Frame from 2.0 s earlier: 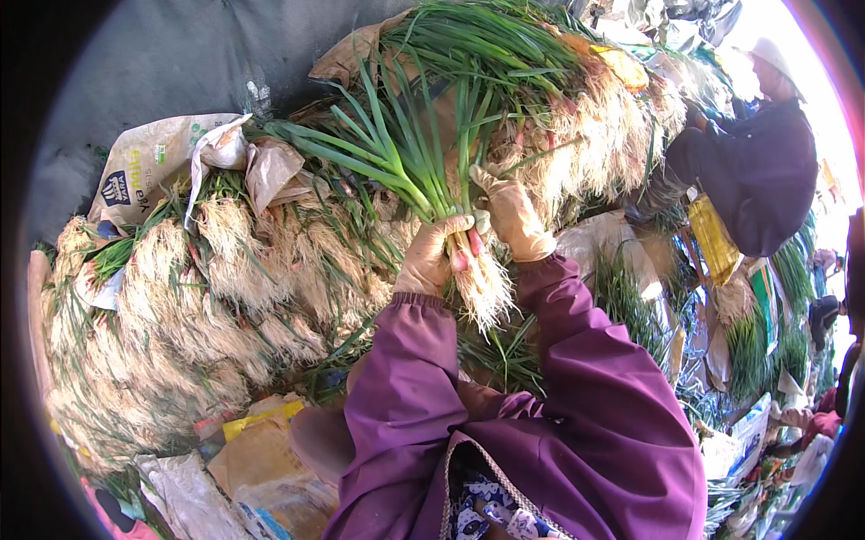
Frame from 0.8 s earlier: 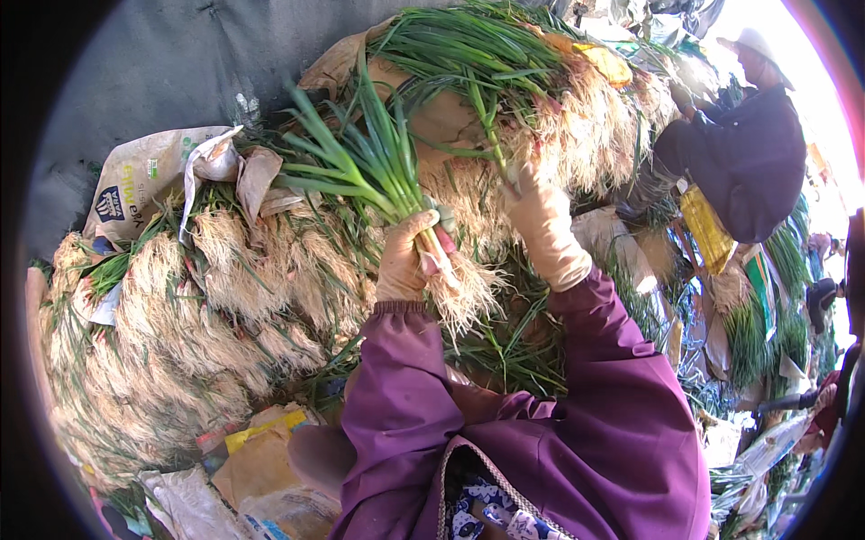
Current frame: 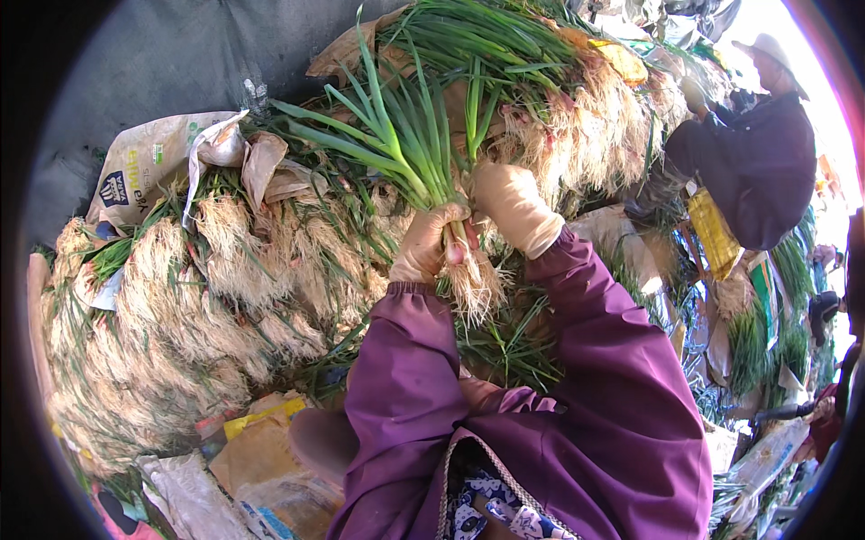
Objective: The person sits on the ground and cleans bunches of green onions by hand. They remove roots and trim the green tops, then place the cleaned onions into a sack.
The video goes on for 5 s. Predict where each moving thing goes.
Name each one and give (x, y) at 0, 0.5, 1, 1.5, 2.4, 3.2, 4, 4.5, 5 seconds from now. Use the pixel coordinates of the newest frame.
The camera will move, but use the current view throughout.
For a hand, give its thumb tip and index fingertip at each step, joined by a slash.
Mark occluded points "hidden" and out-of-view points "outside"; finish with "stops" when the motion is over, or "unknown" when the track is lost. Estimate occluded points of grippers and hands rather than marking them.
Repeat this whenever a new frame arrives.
bunch of green onions: (435, 202) (429, 198) (431, 184) (359, 182) (430, 207) (425, 214) (421, 217) (428, 221) (423, 213)
single green onion: hidden hidden hidden hidden (475, 189) (451, 181) (453, 181) (461, 186) (505, 190)
left hand: (462, 207)/(468, 212) (445, 197)/(457, 200) (441, 175)/(459, 172) (346, 195)/(380, 150) (459, 206)/(465, 206) (443, 208)/(455, 213) (438, 218)/(451, 218) (443, 221)/(454, 220) (432, 213)/(448, 213)
right hand: (470, 202)/(481, 190) (516, 293)/(515, 287) (545, 235)/(516, 224) (526, 190)/(515, 180) (486, 230)/(488, 219) (471, 203)/(465, 187) (497, 223)/(498, 213) (484, 173)/(470, 164) (527, 223)/(516, 214)

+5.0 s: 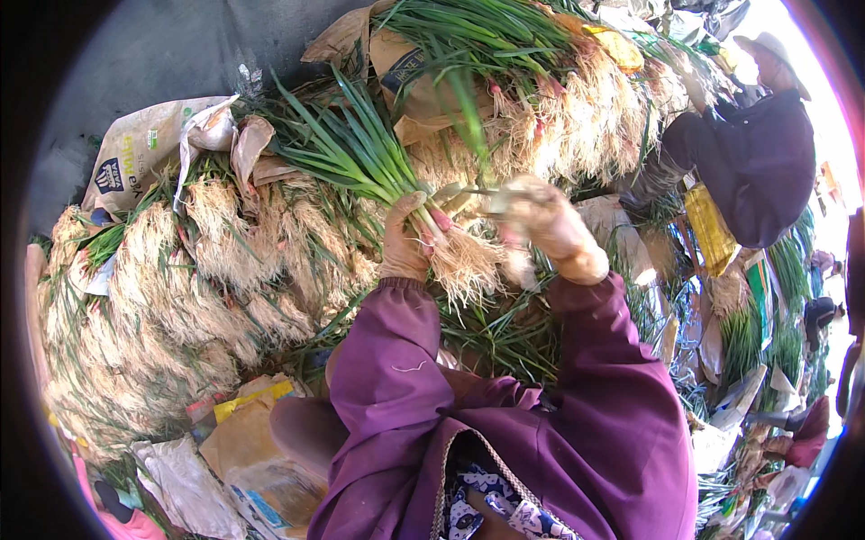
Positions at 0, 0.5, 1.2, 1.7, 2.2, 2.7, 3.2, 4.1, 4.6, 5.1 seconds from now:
bunch of green onions: (406, 196) (416, 200) (419, 191) (401, 175) (415, 182) (414, 184) (377, 173) (409, 191) (408, 188) (368, 180)
single green onion: (487, 173) (460, 177) (453, 167) (423, 145) (440, 152) (440, 154) hidden hidden hidden hidden
left hand: (414, 195)/(431, 195) (425, 195)/(444, 191) (429, 189)/(443, 190) (411, 167)/(423, 168) (434, 170)/(444, 175) (429, 171)/(448, 180) (393, 161)/(405, 158) (424, 184)/(436, 186) (425, 186)/(435, 194) (377, 168)/(389, 176)
right hand: (508, 206)/(498, 197) (492, 185)/(488, 183) (514, 161)/(512, 161) (532, 250)/(508, 240) (472, 266)/(462, 250) (522, 279)/(509, 279) (546, 88)/(553, 90) (434, 146)/(428, 152) (440, 123)/(436, 119) (488, 305)/(480, 297)

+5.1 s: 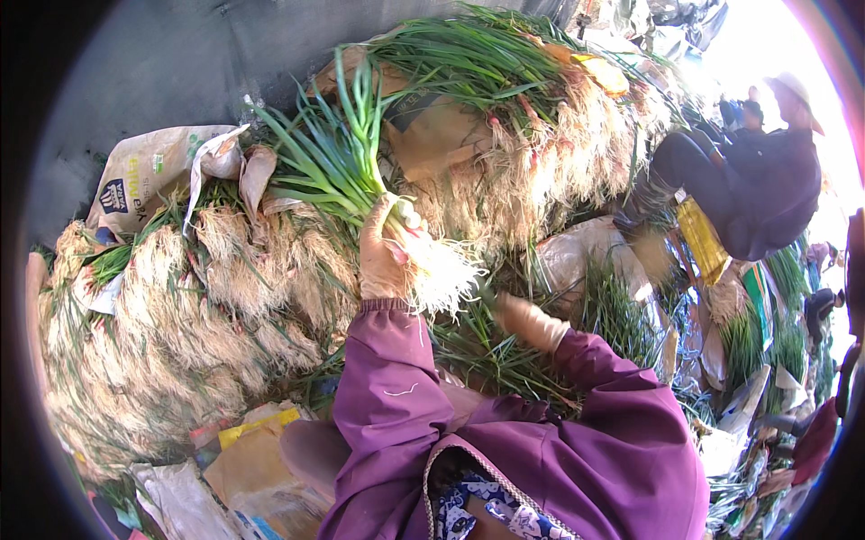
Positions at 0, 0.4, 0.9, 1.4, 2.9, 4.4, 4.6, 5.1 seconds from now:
bunch of green onions: (378, 209) (387, 213) (408, 218) (404, 217) (410, 217) (415, 217) (411, 217) (397, 202)
left hand: (387, 199)/(398, 206) (405, 205)/(417, 207) (418, 211)/(433, 212) (414, 212)/(431, 215) (424, 213)/(442, 214) (425, 215)/(439, 218) (427, 214)/(445, 225) (404, 203)/(428, 202)
right hand: (493, 327)/(485, 320) (494, 126)/(510, 120) (493, 235)/(493, 229) (437, 188)/(428, 192) (493, 167)/(481, 163) (440, 172)/(434, 165) (444, 155)/(426, 164) (538, 127)/(537, 125)

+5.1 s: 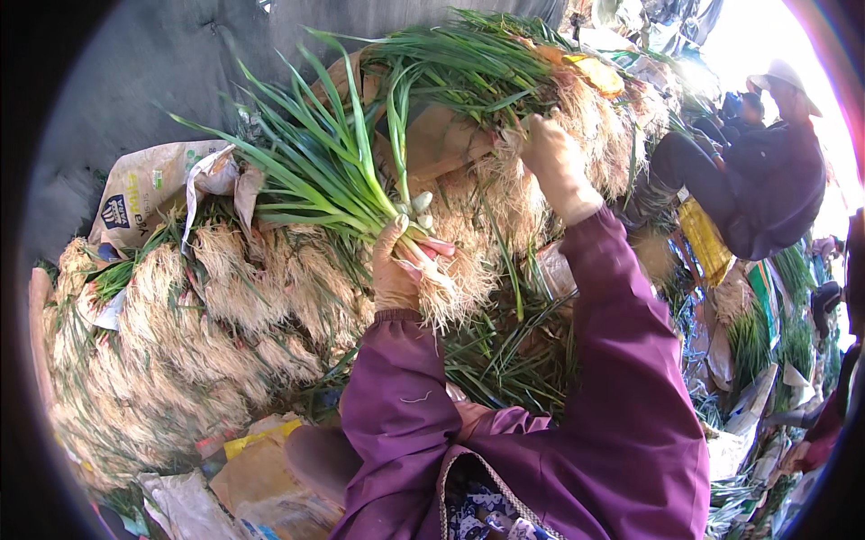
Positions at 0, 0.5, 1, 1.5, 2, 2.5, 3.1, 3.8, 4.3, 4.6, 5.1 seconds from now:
bunch of green onions: (387, 219) (418, 226) (390, 239) (392, 224) (428, 237) (431, 238) (377, 226) (412, 232) (432, 244) (404, 232) (405, 244)
single green onion: hidden hidden hidden (517, 134) (496, 204) (456, 187) (401, 185) hidden hidden hidden hidden
single green onion: hidden hidden hidden hidden hidden hidden hidden (497, 199) (463, 205) (503, 194) (507, 240)
left hand: (394, 219)/(419, 216) (424, 223)/(449, 230) (400, 234)/(415, 232) (397, 216)/(418, 213) (436, 236)/(452, 232) (448, 235)/(468, 238) (380, 226)/(396, 204) (420, 230)/(439, 217) (449, 243)/(471, 241) (417, 235)/(429, 220) (416, 246)/(428, 232)
right hand: (531, 134)/(530, 131) (473, 246)/(472, 243) (445, 183)/(434, 184) (532, 155)/(534, 151) (500, 233)/(492, 226) (455, 187)/(460, 177) (509, 226)/(506, 214) (498, 208)/(498, 196) (487, 180)/(490, 171) (503, 204)/(504, 172) (506, 219)/(495, 211)

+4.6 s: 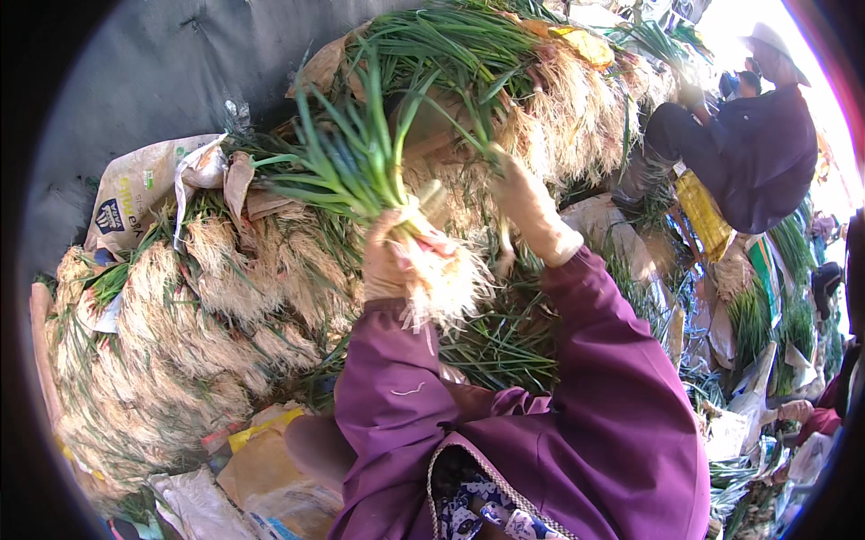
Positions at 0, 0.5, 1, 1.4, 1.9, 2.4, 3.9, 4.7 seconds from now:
bunch of green onions: (389, 211) (390, 223) (335, 239) (203, 233) (336, 263) (395, 250) (356, 217) (425, 225)
single green onion: (492, 169) (497, 215) (487, 211) (460, 6) (428, 144) (400, 210) hidden hidden
left hand: (403, 212)/(415, 197) (402, 224)/(414, 210) (336, 252)/(356, 222) (204, 264)/(211, 232) (345, 259)/(357, 244) (406, 241)/(433, 253) (343, 232)/(364, 203) (433, 221)/(449, 220)
right hand: (493, 179)/(492, 146) (495, 193)/(484, 185) (489, 196)/(477, 187) outside (445, 138)/(435, 138) (411, 218)/(406, 213) (492, 213)/(481, 208) (488, 212)/(484, 220)

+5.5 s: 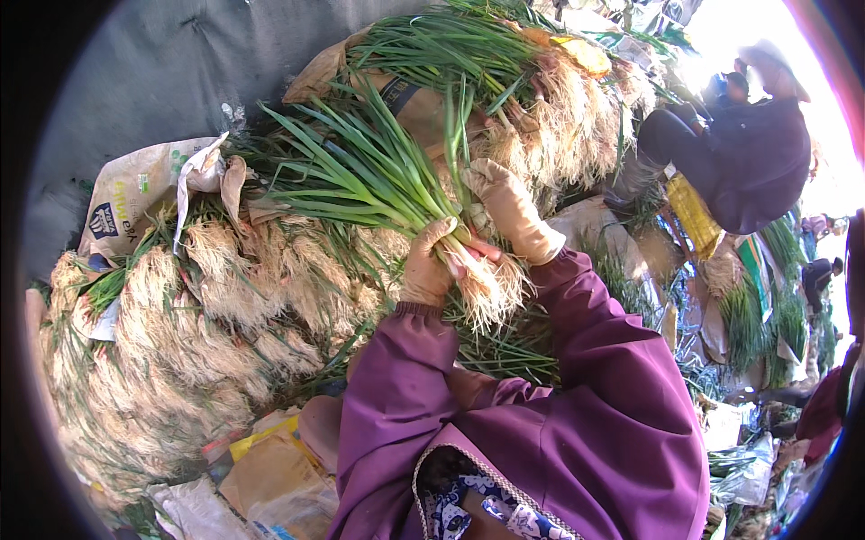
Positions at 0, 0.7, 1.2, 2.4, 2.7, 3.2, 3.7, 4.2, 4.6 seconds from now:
bunch of green onions: (432, 224) (408, 218) (378, 193) (394, 212) (404, 210) (402, 223) (389, 221) stops
single green onion: (457, 175) (427, 161) hidden hidden hidden hidden hidden hidden hidden
left hand: (445, 219)/(470, 229) (407, 216)/(436, 209) (374, 192)/(391, 179) (386, 212)/(413, 204) (401, 210)/(422, 201) (400, 224)/(428, 212) (377, 237)/(407, 229) (379, 227)/(413, 236) (379, 216)/(411, 215)
right hand: (473, 183)/(465, 177) (431, 153)/(425, 153) (534, 192)/(518, 183) (424, 195)/(423, 192) (527, 210)/(499, 209) (432, 171)/(419, 182) (436, 164)/(434, 165) (418, 173)/(417, 168) (483, 158)/(477, 170)

